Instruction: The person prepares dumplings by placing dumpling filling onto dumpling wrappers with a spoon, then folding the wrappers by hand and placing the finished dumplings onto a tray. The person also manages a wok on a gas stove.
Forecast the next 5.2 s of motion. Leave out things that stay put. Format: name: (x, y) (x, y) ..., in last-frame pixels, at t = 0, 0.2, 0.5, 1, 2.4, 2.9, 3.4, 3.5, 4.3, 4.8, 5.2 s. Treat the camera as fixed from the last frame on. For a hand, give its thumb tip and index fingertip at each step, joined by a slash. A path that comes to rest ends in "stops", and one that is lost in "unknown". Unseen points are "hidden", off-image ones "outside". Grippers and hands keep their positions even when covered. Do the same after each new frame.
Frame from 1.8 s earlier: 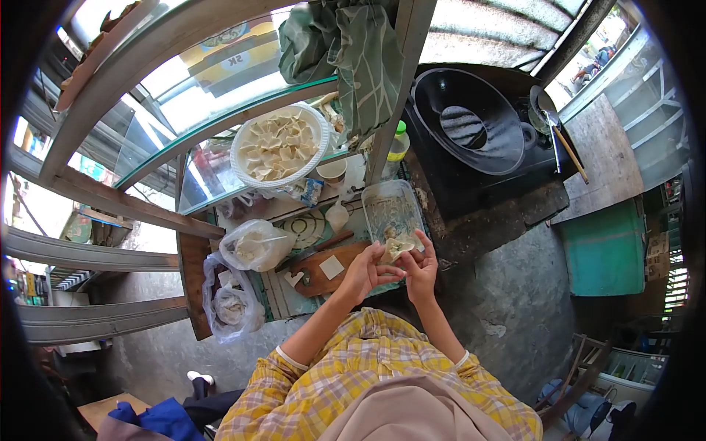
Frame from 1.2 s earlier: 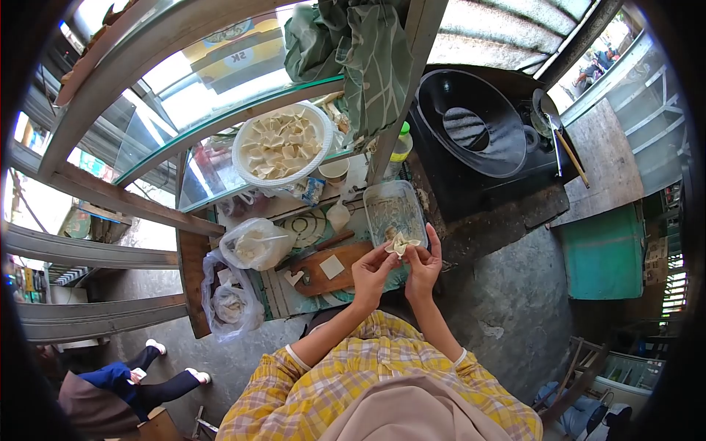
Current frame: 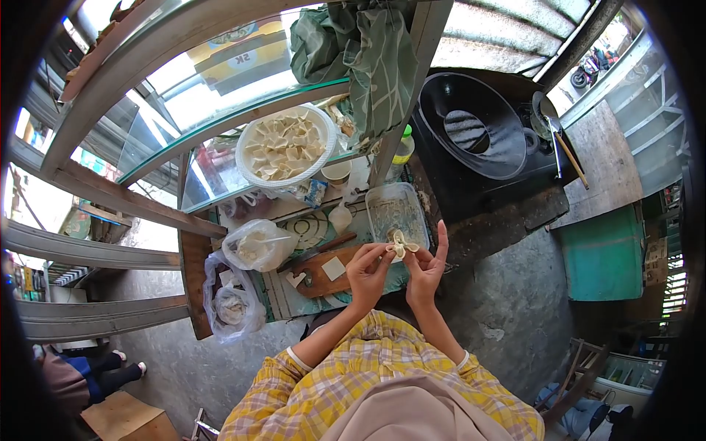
small dumpling wrapper with filling: (400, 246) (399, 246) (396, 243) (392, 244) (396, 249) (397, 251) (392, 252) (392, 252) (400, 257) (391, 257) (331, 226)
left hand: (388, 255)/(389, 245) (390, 253)/(389, 244) (387, 251)/(387, 243) (383, 253)/(383, 245) (388, 257)/(387, 250) (390, 259)/(390, 252) (384, 261)/(385, 253) (385, 262)/(386, 254) (392, 264)/(393, 257) (383, 267)/(384, 259) (328, 242)/(326, 233)
right hand: (405, 251)/(440, 224) (403, 252)/(439, 223) (405, 250)/(429, 223) (403, 250)/(419, 229) (404, 254)/(427, 229) (403, 255)/(423, 230) (399, 256)/(416, 230) (399, 256)/(416, 232) (404, 261)/(426, 233) (396, 263)/(417, 233) (339, 231)/(351, 188)

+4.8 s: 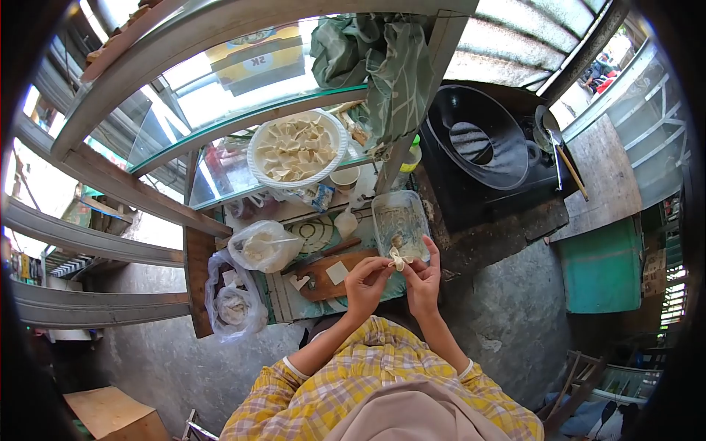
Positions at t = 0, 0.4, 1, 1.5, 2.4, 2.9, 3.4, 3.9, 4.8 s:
small dumpling wrapper with filling: (398, 260) (342, 227) (276, 153) (278, 153) hidden hidden hidden hidden hidden
small square dumpling wrapper: (338, 272) (338, 272) (338, 272) (338, 272) (339, 271) (343, 278) hidden hidden (389, 263)
metal spoon: hidden hidden hidden hidden (395, 246) (413, 239) (411, 249) (406, 250) (436, 237)
left hand: (390, 269)/(391, 261) (338, 243)/(336, 234) (273, 161)/(270, 157) (275, 166)/(270, 158) (339, 279)/(334, 260) (339, 276)/(334, 271) (383, 287)/(384, 282) (389, 293)/(388, 291) (383, 259)/(386, 257)
right hand: (402, 266)/(424, 237) (349, 232)/(363, 192) (283, 152)/(287, 120) (289, 153)/(285, 130) (393, 269)/(390, 258) (423, 240)/(423, 239) (415, 252)/(415, 251) (412, 244)/(411, 248) (481, 243)/(468, 245)

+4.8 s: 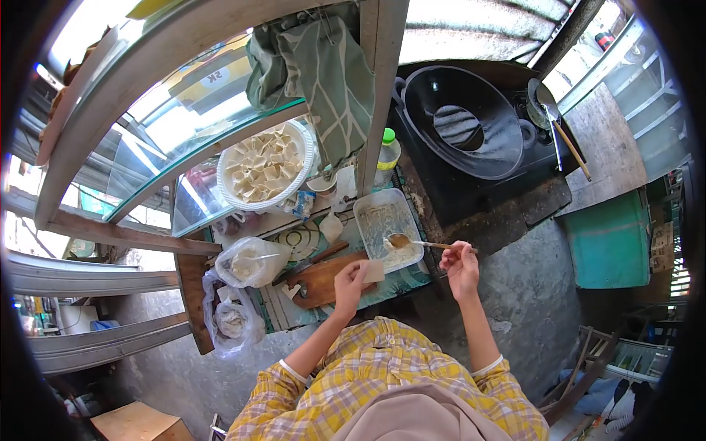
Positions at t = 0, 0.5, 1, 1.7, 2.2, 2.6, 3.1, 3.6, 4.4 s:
small square dumpling wrapper: (373, 271) (402, 253) (406, 268) (366, 254) (389, 271) (397, 279) (399, 274) (402, 270) (397, 272)
metal spoon: (419, 243) (436, 248) (441, 259) (443, 242) (409, 246) (385, 248) stops
left hand: (366, 268)/(370, 265) (385, 248)/(398, 243) (387, 259)/(404, 257) (351, 250)/(361, 243) (375, 262)/(388, 256) (386, 267)/(393, 261) (387, 271)/(391, 266) (383, 278)/(389, 257) (385, 270)/(393, 262)
right hand: (470, 245)/(455, 248) (482, 264)/(478, 272) (487, 277)/(482, 285) (483, 271)/(476, 274) (397, 288)/(405, 263) (404, 288)/(421, 252) (406, 277)/(427, 249) (414, 272)/(428, 248) (402, 276)/(435, 250)

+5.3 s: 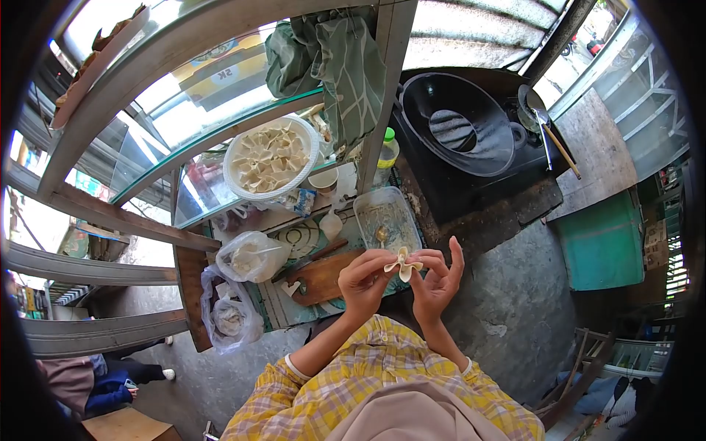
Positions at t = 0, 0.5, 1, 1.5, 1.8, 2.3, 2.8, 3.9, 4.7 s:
small square dumpling wrapper: (404, 265) (405, 277) (393, 273) (314, 235) (286, 166) (274, 157) hidden hidden hidden
left hand: (395, 268)/(395, 258) (391, 278)/(397, 270) (380, 275)/(384, 265) (299, 263)/(289, 248) (250, 255)/(241, 245) (249, 256)/(242, 246) (227, 226)/(226, 221) (204, 158)/(202, 156) (205, 157)/(204, 153)
right hand: (407, 269)/(452, 237) (403, 279)/(445, 252) (395, 273)/(437, 241) (319, 238)/(341, 196) (287, 171)/(284, 145) (285, 168)/(275, 145) (300, 199)/(293, 185) unknown

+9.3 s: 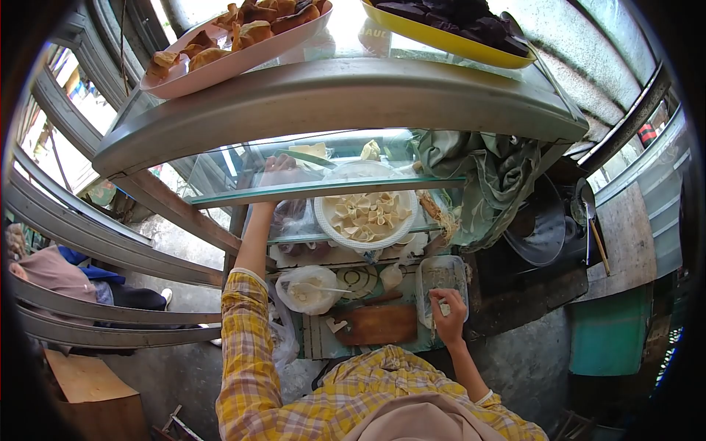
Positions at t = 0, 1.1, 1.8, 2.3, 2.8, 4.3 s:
large square wrapper sheet: hidden hidden hidden hidden (352, 327) (377, 326)
left hand: (296, 181)/(297, 174) (296, 176)/(296, 166) (291, 179)/(292, 176) (269, 187)/(270, 181) (328, 320)/(329, 314) (360, 321)/(357, 318)
right hand: (436, 299)/(434, 294) (420, 293)/(417, 286) (422, 302)/(419, 296) (436, 311)/(434, 305) (396, 325)/(398, 309) (386, 305)/(382, 297)

